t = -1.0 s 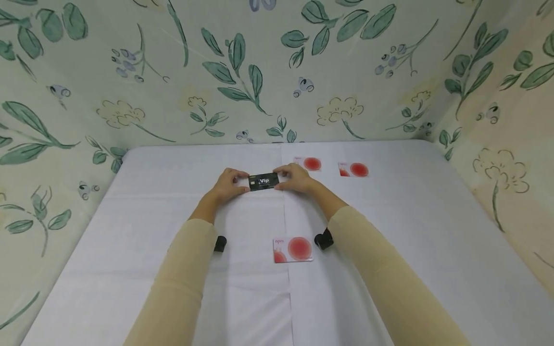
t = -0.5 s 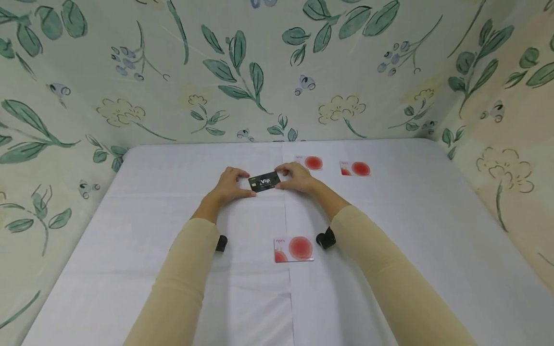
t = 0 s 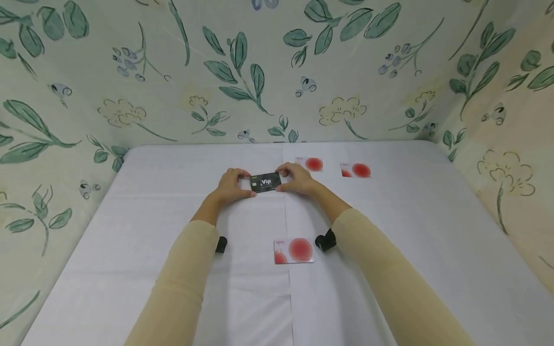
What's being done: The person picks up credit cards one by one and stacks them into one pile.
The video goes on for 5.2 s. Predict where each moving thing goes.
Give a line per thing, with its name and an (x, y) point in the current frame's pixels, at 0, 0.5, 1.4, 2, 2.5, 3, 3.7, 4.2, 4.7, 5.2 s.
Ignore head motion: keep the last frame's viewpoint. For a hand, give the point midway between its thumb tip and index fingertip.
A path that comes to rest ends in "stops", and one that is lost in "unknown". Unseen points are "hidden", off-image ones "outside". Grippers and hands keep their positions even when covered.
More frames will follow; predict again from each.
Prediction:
black VIP card: (266, 182) (265, 182) (269, 184) (271, 186) (274, 186) (276, 188) (281, 195) (286, 207) (292, 222) (295, 238)
left hand: (256, 185) (256, 183) (261, 186) (264, 189) (266, 190) (266, 192) (270, 200) (273, 214) (277, 230) (280, 245)
right hand: (281, 181) (281, 181) (283, 184) (286, 188) (289, 188) (292, 190) (299, 197) (305, 210) (312, 225) (316, 241)

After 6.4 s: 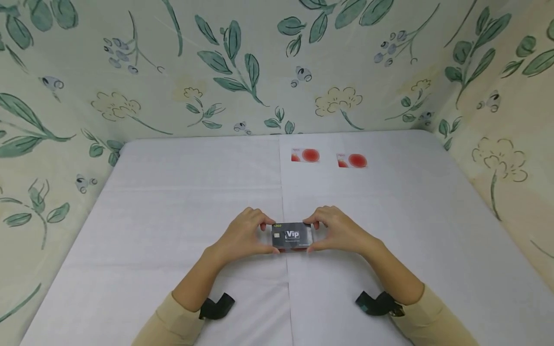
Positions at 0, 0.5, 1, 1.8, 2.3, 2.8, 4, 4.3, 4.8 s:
left hand: (280, 241) (280, 242) (279, 243) (279, 243) (280, 243) (281, 237) (277, 209) (277, 200) (281, 184)
right hand: (311, 240) (310, 241) (308, 243) (309, 243) (309, 243) (309, 234) (317, 203) (319, 194) (323, 182)

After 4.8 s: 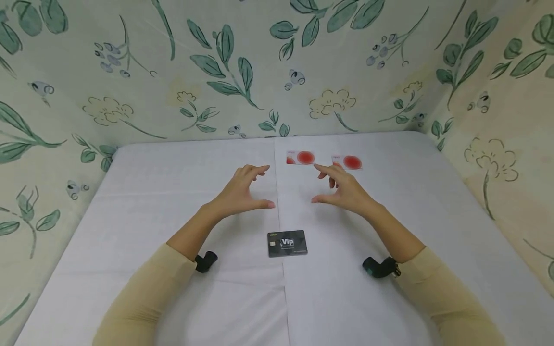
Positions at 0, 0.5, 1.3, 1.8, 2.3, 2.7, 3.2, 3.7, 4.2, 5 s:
white card with red circles: (300, 158) (300, 158) (300, 158) (300, 158) (300, 160) (300, 163) (298, 168) (297, 171) (297, 173) (296, 176)
left hand: (276, 186) (284, 172) (291, 165) (295, 167) (294, 170) (293, 171) (291, 173) (288, 171) (288, 172) (286, 176)
right hand: (318, 184) (320, 171) (315, 163) (311, 166) (311, 170) (312, 172) (312, 173) (313, 171) (313, 173) (312, 176)

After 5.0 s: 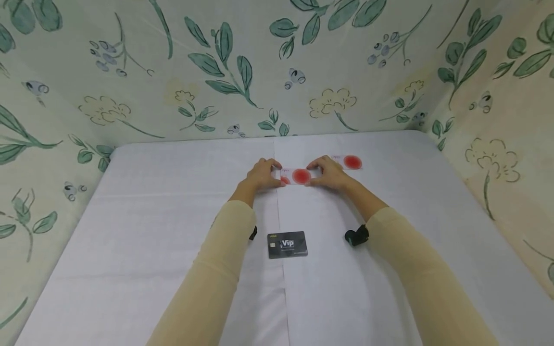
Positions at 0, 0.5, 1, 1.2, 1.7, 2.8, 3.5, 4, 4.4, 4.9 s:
white card with red circles: (296, 177) (296, 175) (295, 175) (296, 175) (295, 177) (293, 185) (290, 189) (291, 197) (291, 209) (293, 228)
left hand: (286, 176) (287, 174) (289, 175) (290, 176) (289, 178) (287, 187) (280, 192) (279, 202) (278, 214) (280, 233)
right hand: (312, 176) (310, 174) (308, 175) (309, 175) (309, 178) (310, 187) (306, 193) (310, 201) (312, 211) (315, 232)

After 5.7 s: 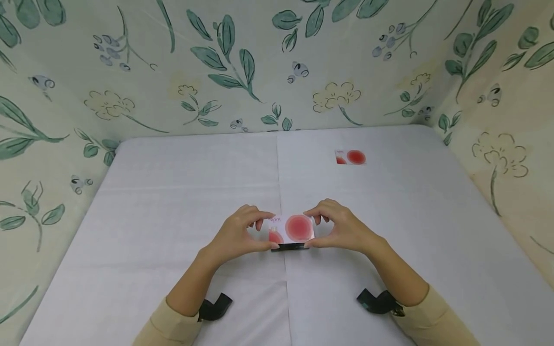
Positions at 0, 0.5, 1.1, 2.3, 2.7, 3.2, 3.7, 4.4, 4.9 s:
left hand: (279, 234) (279, 236) (279, 239) (279, 243) (280, 243) (280, 243) (280, 242) (280, 229) (290, 216)
right hand: (310, 234) (310, 236) (309, 238) (306, 243) (306, 243) (306, 243) (306, 243) (312, 228) (318, 220)

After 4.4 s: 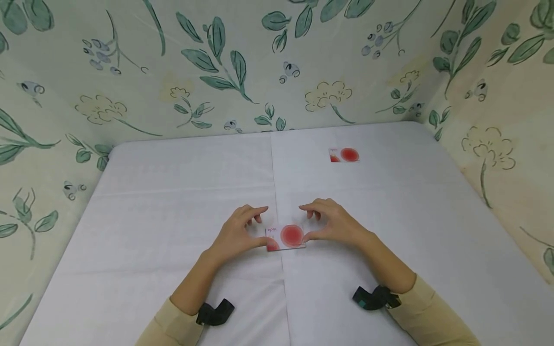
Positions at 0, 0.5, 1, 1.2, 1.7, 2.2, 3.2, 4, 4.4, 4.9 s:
left hand: (275, 228) (284, 215) (292, 199) (296, 194) (311, 178) (332, 168) (348, 166) (345, 167) (346, 172) (345, 176)
right hand: (307, 226) (312, 217) (322, 201) (327, 197) (341, 183) (348, 175) (364, 166) (358, 169) (359, 172) (360, 176)

